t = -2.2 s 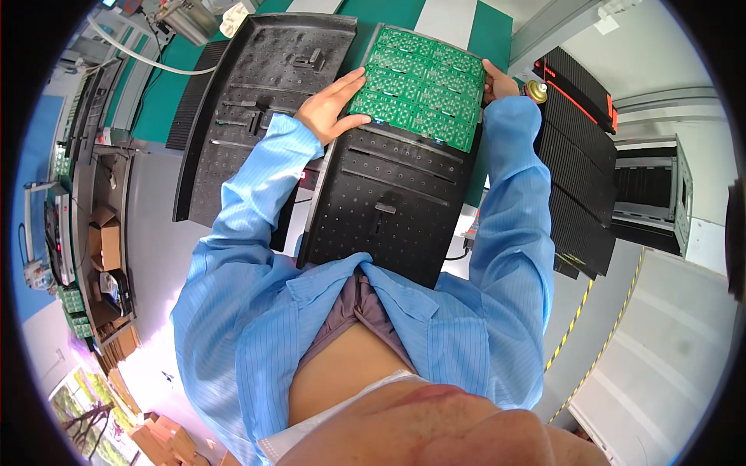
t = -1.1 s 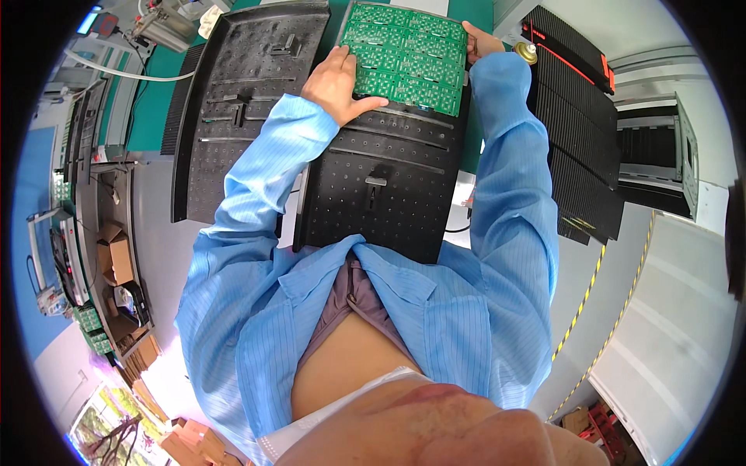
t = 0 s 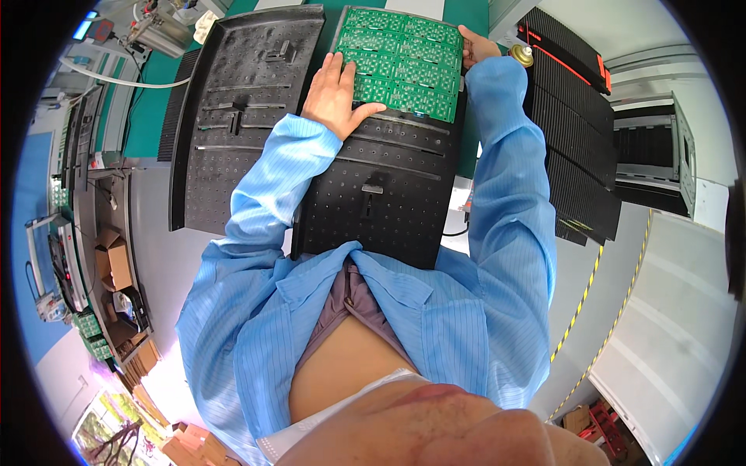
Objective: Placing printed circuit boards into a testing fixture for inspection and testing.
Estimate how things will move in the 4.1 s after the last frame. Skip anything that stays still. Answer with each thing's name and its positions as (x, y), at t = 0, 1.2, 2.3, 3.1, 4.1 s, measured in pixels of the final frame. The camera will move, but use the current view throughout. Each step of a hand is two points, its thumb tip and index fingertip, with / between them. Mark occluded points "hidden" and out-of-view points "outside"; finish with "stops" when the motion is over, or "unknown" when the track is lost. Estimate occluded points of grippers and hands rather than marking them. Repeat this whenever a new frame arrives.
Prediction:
green circuit board panel: (400, 61) (398, 59) (390, 85) stops
black T-shaped sliding clamp: (371, 196) (371, 196) (374, 185) (376, 138) (376, 123)
left hand: (379, 103)/(351, 63) (379, 102)/(350, 62) (365, 180)/(371, 171) (361, 151)/(363, 121) (362, 153)/(367, 118)
right hand: (472, 37)/(471, 38) (475, 36)/(476, 37) (378, 198)/(376, 193) (399, 188)/(395, 180) (390, 190)/(390, 181)

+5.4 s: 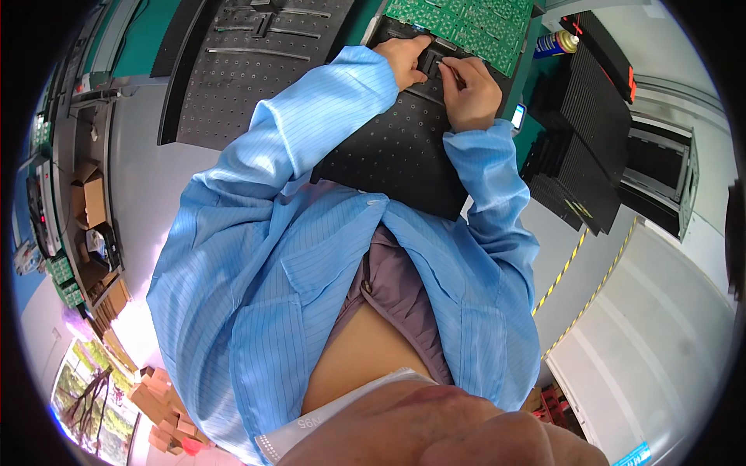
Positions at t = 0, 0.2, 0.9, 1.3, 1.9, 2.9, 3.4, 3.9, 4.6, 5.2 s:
left hand: (416, 74)/(428, 41) (418, 73)/(430, 41) (423, 71)/(433, 42) (423, 68)/(434, 38) (423, 67)/(432, 40) (424, 61)/(429, 47) (419, 54)/(424, 48) (419, 62)/(424, 54) (423, 55)/(428, 50) (421, 56)/(426, 50)

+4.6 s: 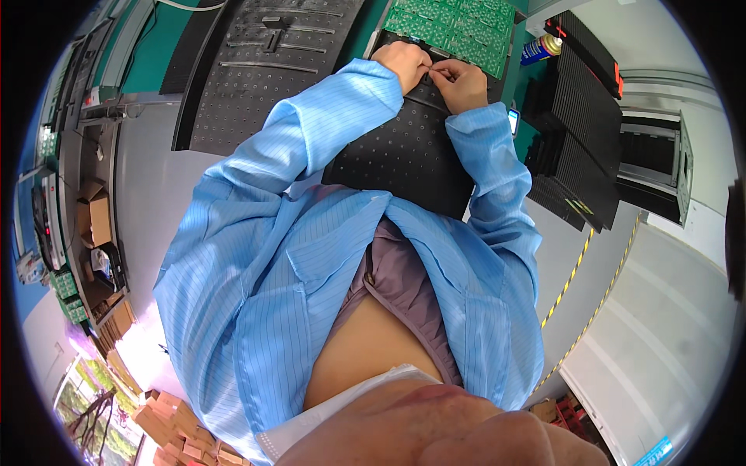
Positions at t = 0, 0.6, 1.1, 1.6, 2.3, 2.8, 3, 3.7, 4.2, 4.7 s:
small metal hex key: hidden hidden hidden (461, 60) (438, 54) (451, 47) (436, 50) (424, 54) (441, 48) (441, 46)
left hand: (418, 67)/(423, 62) (416, 68)/(421, 62) (421, 65)/(422, 62) (422, 65)/(421, 64) (419, 64)/(421, 62) (419, 80)/(423, 62) (416, 82)/(420, 64) (414, 81)/(408, 71) (419, 79)/(421, 61) (417, 80)/(419, 65)
right hand: (435, 75)/(435, 70) (433, 69)/(434, 65) (439, 69)/(440, 66) (470, 53)/(459, 56) (452, 50)/(443, 58) (447, 26)/(438, 34) (442, 29)/(429, 33) (435, 32)/(425, 40) (424, 28)/(430, 31) (431, 34)/(425, 38)

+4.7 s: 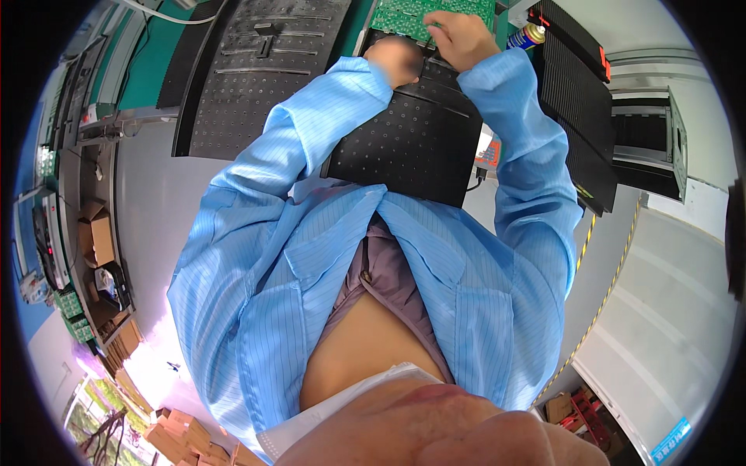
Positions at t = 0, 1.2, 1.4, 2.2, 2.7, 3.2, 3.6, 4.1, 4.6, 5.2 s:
black T-shaped sliding clamp: (423, 61) (422, 62) (423, 63) (422, 63) (420, 66) (416, 66) (412, 59) (408, 66) stops
small metal hex key: (430, 41) (430, 46) (432, 44) (433, 78) (427, 55) (425, 53) (423, 88) (493, 85) (489, 75) (490, 77)
left hand: (410, 78)/(411, 63) (410, 80)/(413, 64) (409, 80)/(413, 63) (409, 82)/(412, 67) (409, 81)/(410, 68) (402, 83)/(402, 70) (402, 86)/(406, 64) (409, 75)/(388, 72) (414, 76)/(396, 79) (414, 77)/(396, 80)
right hand: (420, 30)/(414, 35) (439, 38)/(436, 36) (439, 34)/(433, 33) (444, 82)/(428, 69) (418, 41)/(424, 52) (424, 58)/(420, 61) (418, 85)/(422, 91) (489, 82)/(487, 81) (484, 72)/(478, 66) (484, 72)/(478, 68)

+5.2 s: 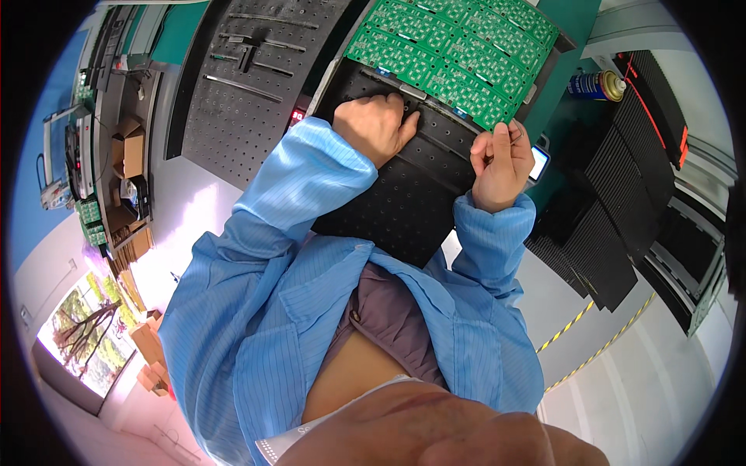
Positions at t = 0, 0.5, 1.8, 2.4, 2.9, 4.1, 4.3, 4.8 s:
green circuit board panel: (455, 51) (455, 51) hidden (459, 45) (464, 57) (465, 62) (465, 63) (458, 58)
black T-shaped sliding clamp: (409, 101) (403, 99) (410, 103) (410, 103) (420, 105) (416, 104) (424, 105) (424, 104)
right hand: (505, 128)/(499, 120) (503, 129)/(498, 119) (499, 126)/(515, 111) (515, 139)/(530, 128) (410, 123)/(426, 134) stops

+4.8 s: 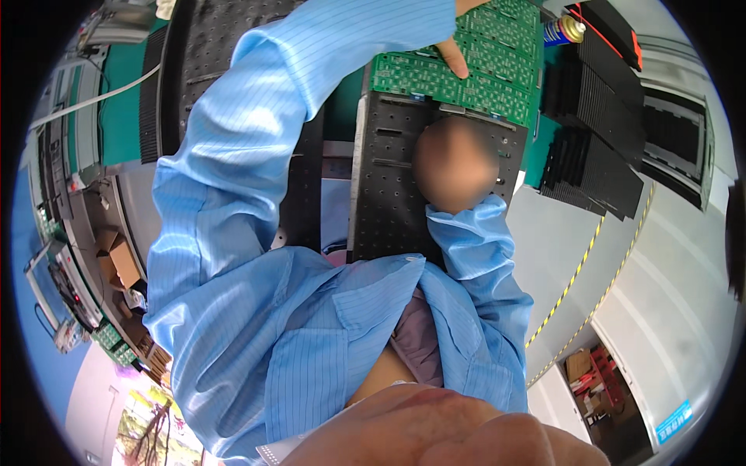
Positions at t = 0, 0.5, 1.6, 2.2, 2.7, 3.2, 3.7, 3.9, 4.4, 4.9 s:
green circuit board panel: (460, 58) (459, 58) (453, 55) (455, 52) (457, 50) hidden hidden hidden (454, 44) (459, 55)
left hand: (472, 84)/(477, 29) (456, 84)/outside (444, 70)/(425, 32) unknown

